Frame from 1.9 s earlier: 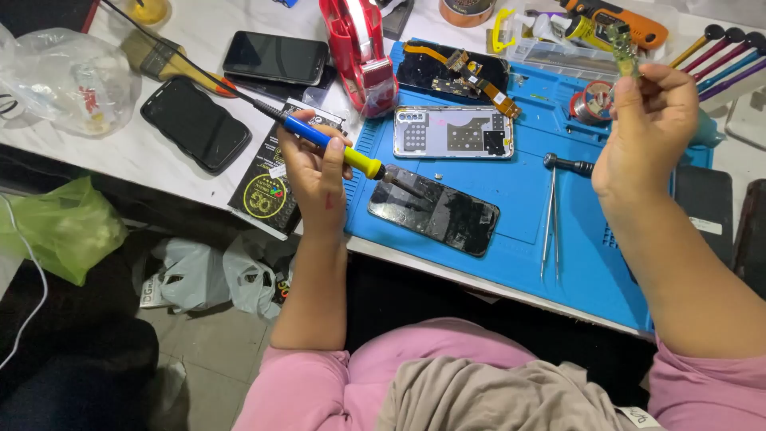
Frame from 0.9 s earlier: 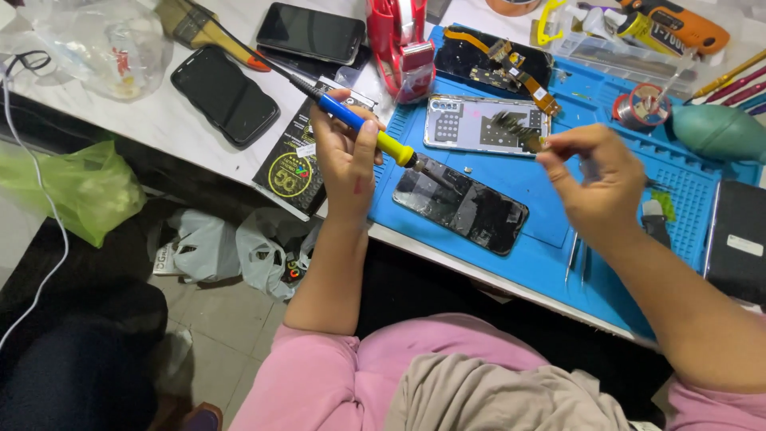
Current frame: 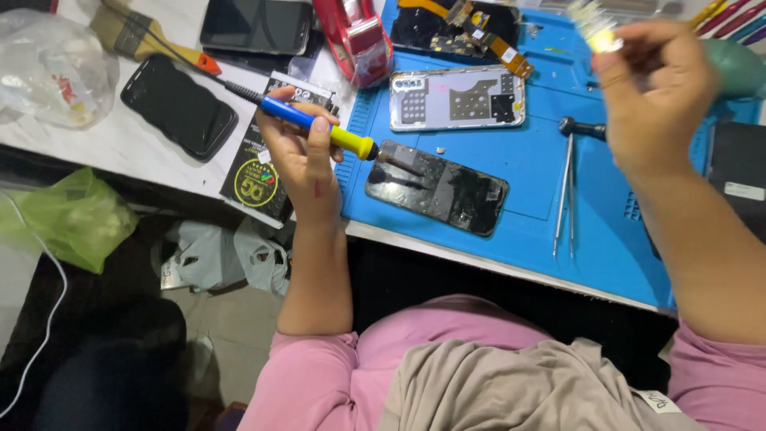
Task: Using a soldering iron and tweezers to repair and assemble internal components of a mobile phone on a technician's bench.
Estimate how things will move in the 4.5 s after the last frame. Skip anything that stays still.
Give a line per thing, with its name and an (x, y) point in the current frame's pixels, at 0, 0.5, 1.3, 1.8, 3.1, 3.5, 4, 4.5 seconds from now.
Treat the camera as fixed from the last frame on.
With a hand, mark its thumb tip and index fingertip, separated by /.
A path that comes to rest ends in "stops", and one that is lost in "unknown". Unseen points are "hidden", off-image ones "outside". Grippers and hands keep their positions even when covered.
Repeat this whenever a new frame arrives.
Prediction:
blue and yellow soldering iron: (323, 129) (330, 128) (344, 129) (345, 128) (331, 125) stops
small phone circuit board: (592, 24) (447, 184) (439, 192) stops
left hand: (319, 120)/(296, 95) (325, 118)/(297, 89) (344, 118)/(314, 89) (347, 118)/(317, 90) (327, 111)/(297, 86) (333, 114)/(301, 87) stops
right hand: (597, 50)/(618, 38) (475, 173)/(465, 163) (463, 171)/(450, 162) stops

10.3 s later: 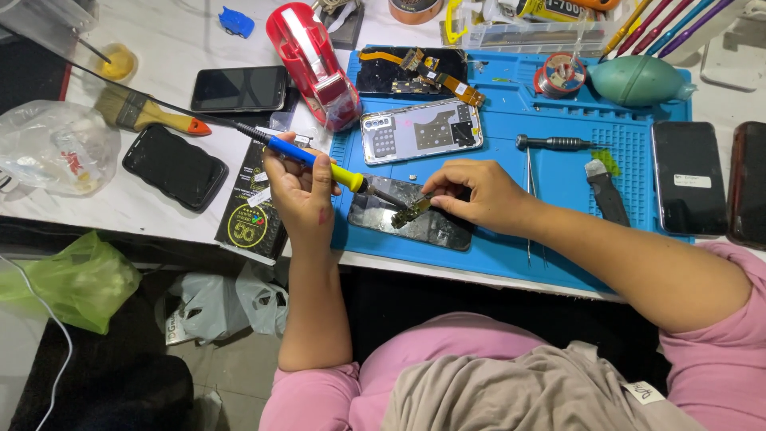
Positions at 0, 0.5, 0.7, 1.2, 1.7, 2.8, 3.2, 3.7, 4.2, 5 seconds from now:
left hand: (322, 156)/(291, 136) (316, 156)/(286, 136) (315, 156)/(285, 136) (318, 155)/(288, 135) (317, 157)/(289, 136) (307, 157)/(275, 137) (310, 155)/(278, 136) stops

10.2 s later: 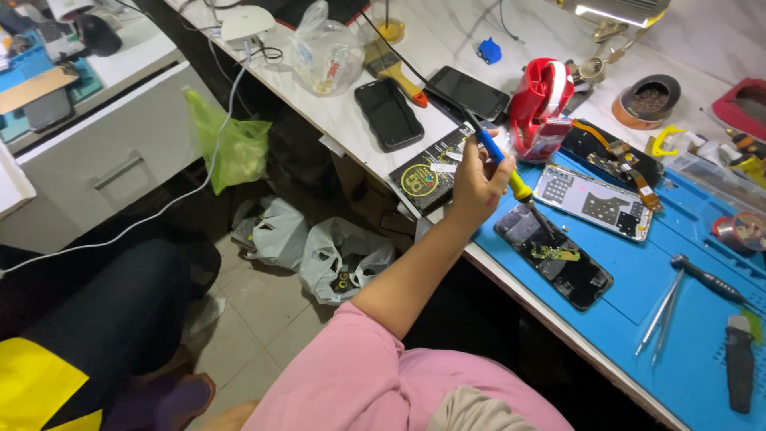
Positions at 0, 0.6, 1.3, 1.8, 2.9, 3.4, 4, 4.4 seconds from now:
small phone circuit board: (554, 253) (554, 253) (554, 253) (554, 250) (563, 235) (562, 237) stops

